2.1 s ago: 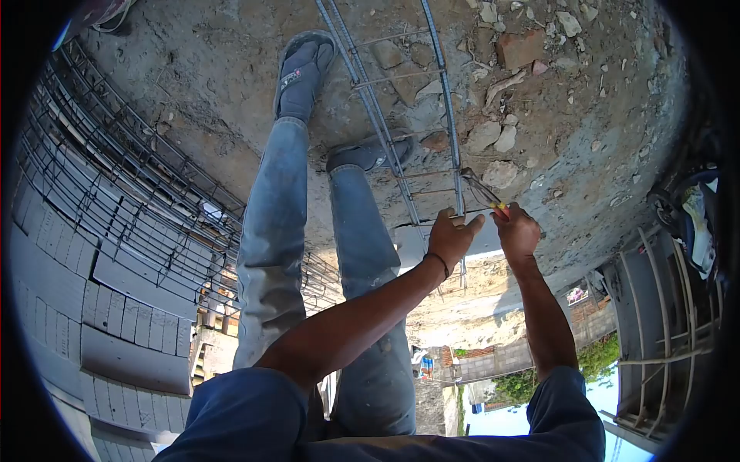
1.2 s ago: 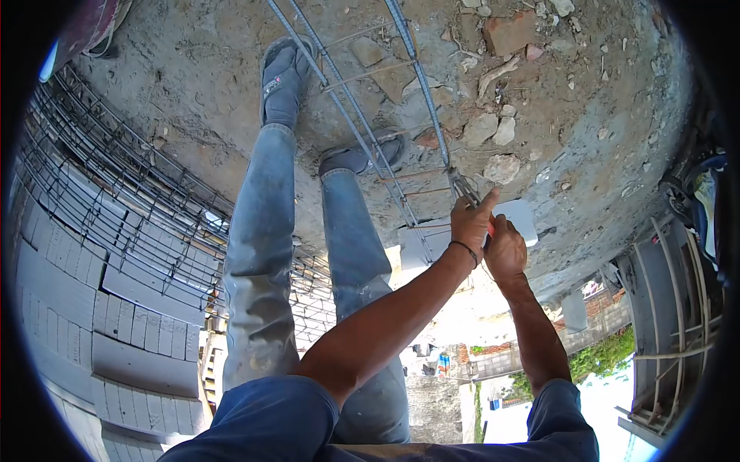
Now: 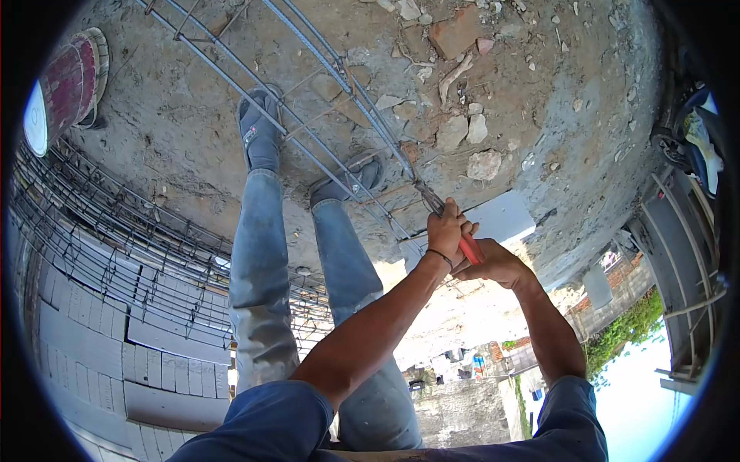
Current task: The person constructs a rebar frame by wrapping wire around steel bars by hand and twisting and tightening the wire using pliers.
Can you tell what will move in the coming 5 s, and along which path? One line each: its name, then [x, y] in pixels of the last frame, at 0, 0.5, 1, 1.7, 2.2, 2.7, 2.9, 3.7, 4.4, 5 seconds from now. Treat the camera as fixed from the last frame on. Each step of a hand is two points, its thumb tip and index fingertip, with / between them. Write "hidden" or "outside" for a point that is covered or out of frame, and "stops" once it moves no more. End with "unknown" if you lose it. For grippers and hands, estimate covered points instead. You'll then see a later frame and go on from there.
pliers with red and yellow handles: [451, 226] [451, 221] [435, 245] [435, 249] [270, 282] [259, 258] [196, 208] [233, 217] [276, 153] [275, 154]
thin tie wire: hidden hidden hidden hidden [340, 354] [320, 318] [239, 360] [302, 264] [334, 195] [351, 205]
left hand: [450, 195]/[457, 214] [452, 195]/[455, 211] [416, 208]/[449, 216] [446, 236]/[444, 248] [267, 266]/[286, 272] [282, 281]/[294, 273] [189, 232]/[204, 232] [286, 234]/[283, 237] [300, 202]/[302, 189] [349, 205]/[363, 189]
right hand: [465, 269]/[463, 259] [480, 250]/[485, 253] [456, 280]/[445, 294] [431, 304]/[439, 297] [362, 362]/[364, 360] [331, 325]/[334, 319] [257, 365]/[258, 358] [303, 268]/[302, 261] [334, 202]/[327, 199] [345, 212]/[340, 212]

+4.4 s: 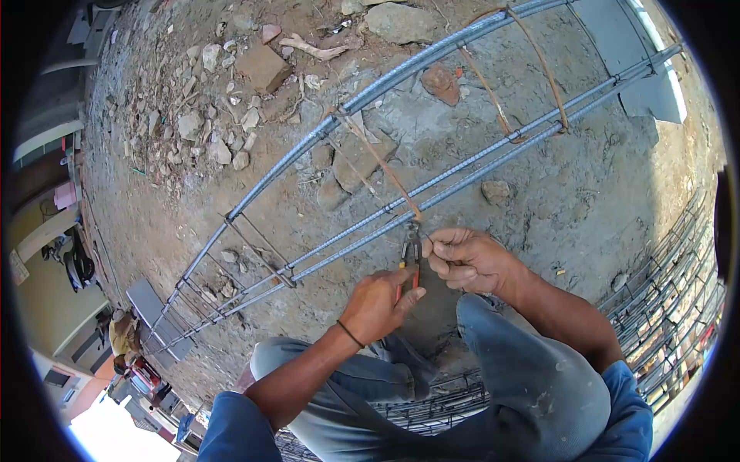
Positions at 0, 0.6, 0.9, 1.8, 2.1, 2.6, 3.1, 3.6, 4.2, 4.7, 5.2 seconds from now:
thin tie wire: [425, 238] [414, 230] [425, 233] [433, 235] [433, 215] [425, 211] [429, 225] [427, 201] [417, 231] [419, 221] [425, 229]
left hand: [419, 291]/[409, 276] [398, 239]/[389, 199] [405, 231]/[408, 210] [404, 231]/[414, 221] [422, 227]/[412, 223] [428, 216]/[415, 214] [425, 212]/[415, 210] [431, 213]/[422, 213] [418, 213]/[418, 211] [423, 205]/[412, 215] [423, 206]/[409, 220]
right hand: [441, 242]/[428, 252] [429, 244]/[419, 255] [439, 241]/[427, 255] [454, 240]/[454, 235] [439, 203]/[434, 194] [443, 184]/[442, 175] [507, 196]/[513, 194] [462, 185]/[456, 179] [433, 258]/[434, 247] [432, 266]/[430, 237] [438, 237]/[438, 217]

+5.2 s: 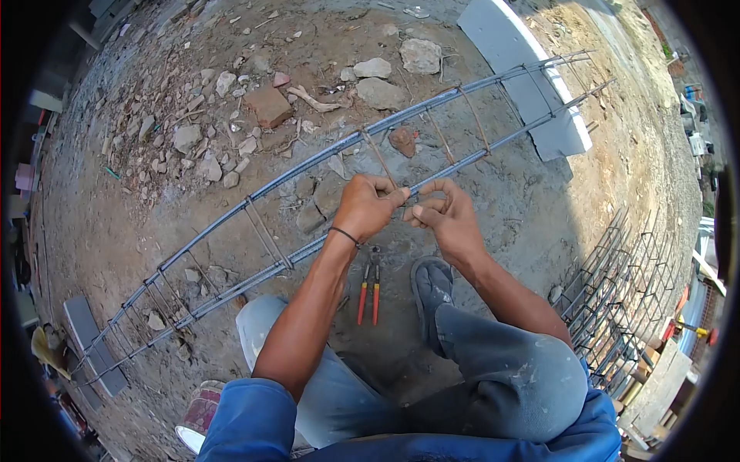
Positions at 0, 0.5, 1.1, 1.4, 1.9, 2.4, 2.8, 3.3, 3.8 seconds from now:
pliers with red and yellow handles: [370, 285] [370, 285] [370, 285] [375, 272] [424, 267] [453, 248] [444, 243] [451, 234] [444, 243]
thin tie wire: [408, 208] [407, 206] [407, 242] [407, 253] [405, 259] [409, 231] [402, 230] [412, 230] [445, 220]
left hand: [406, 194]/[396, 206] [405, 193]/[395, 206] [391, 242]/[377, 226] [381, 269]/[362, 260] [426, 257]/[413, 249] [396, 228]/[397, 231] [409, 225]/[402, 211] [420, 229]/[417, 218] [439, 205]/[445, 210]
right hand: [418, 209]/[417, 197] [412, 211]/[415, 203] [421, 226]/[413, 232] [421, 255]/[416, 259] [420, 288]/[419, 268] [446, 256]/[449, 250] [437, 250]/[436, 232] [445, 239]/[454, 233] [445, 262]/[449, 249]

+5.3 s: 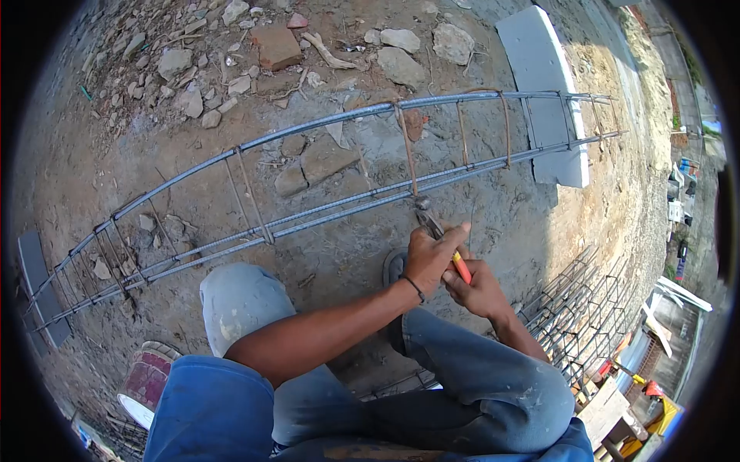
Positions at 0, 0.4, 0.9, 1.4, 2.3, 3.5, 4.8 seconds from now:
pliers with red and yellow handles: [447, 246] [444, 247] [430, 277] [414, 256] [388, 321] [112, 391] [68, 353]
thin tie wire: [462, 237] hidden hidden hidden [280, 267] [171, 442] [100, 390]
left hand: [460, 223]/[459, 240] [458, 220]/[459, 240] [450, 257]/[450, 262] [434, 250]/[435, 237] [307, 279]/[342, 294] [166, 460]/[172, 458] [95, 409]/[100, 408]
right hand: [452, 274]/[453, 267] [448, 285]/[454, 265] [447, 296]/[430, 300] [430, 285]/[405, 259] [406, 342]/[353, 322] [126, 412]/[127, 409] [68, 373]/[69, 371]

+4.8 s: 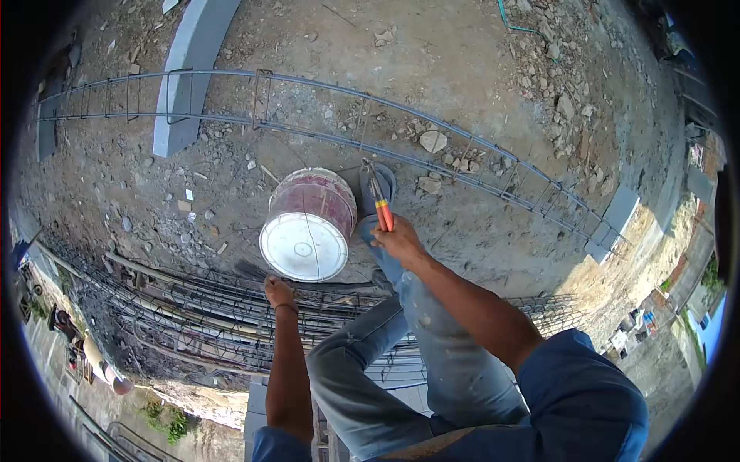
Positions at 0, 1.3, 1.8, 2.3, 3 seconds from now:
pliers with red and yellow handles: [380, 204] [344, 235] [287, 128] [295, 164] [329, 269]
thin tie wire: [310, 248] [287, 228] [269, 169] [287, 160] [330, 216]
left hand: [274, 274]/[272, 271] [284, 244]/[278, 239] [270, 171]/[274, 179] [291, 164]/[295, 167] [321, 229]/[333, 230]
right hand: [376, 233]/[378, 231] [335, 248]/[343, 247] [275, 150]/[293, 150] [299, 165]/[317, 162] [381, 178]/[381, 172]

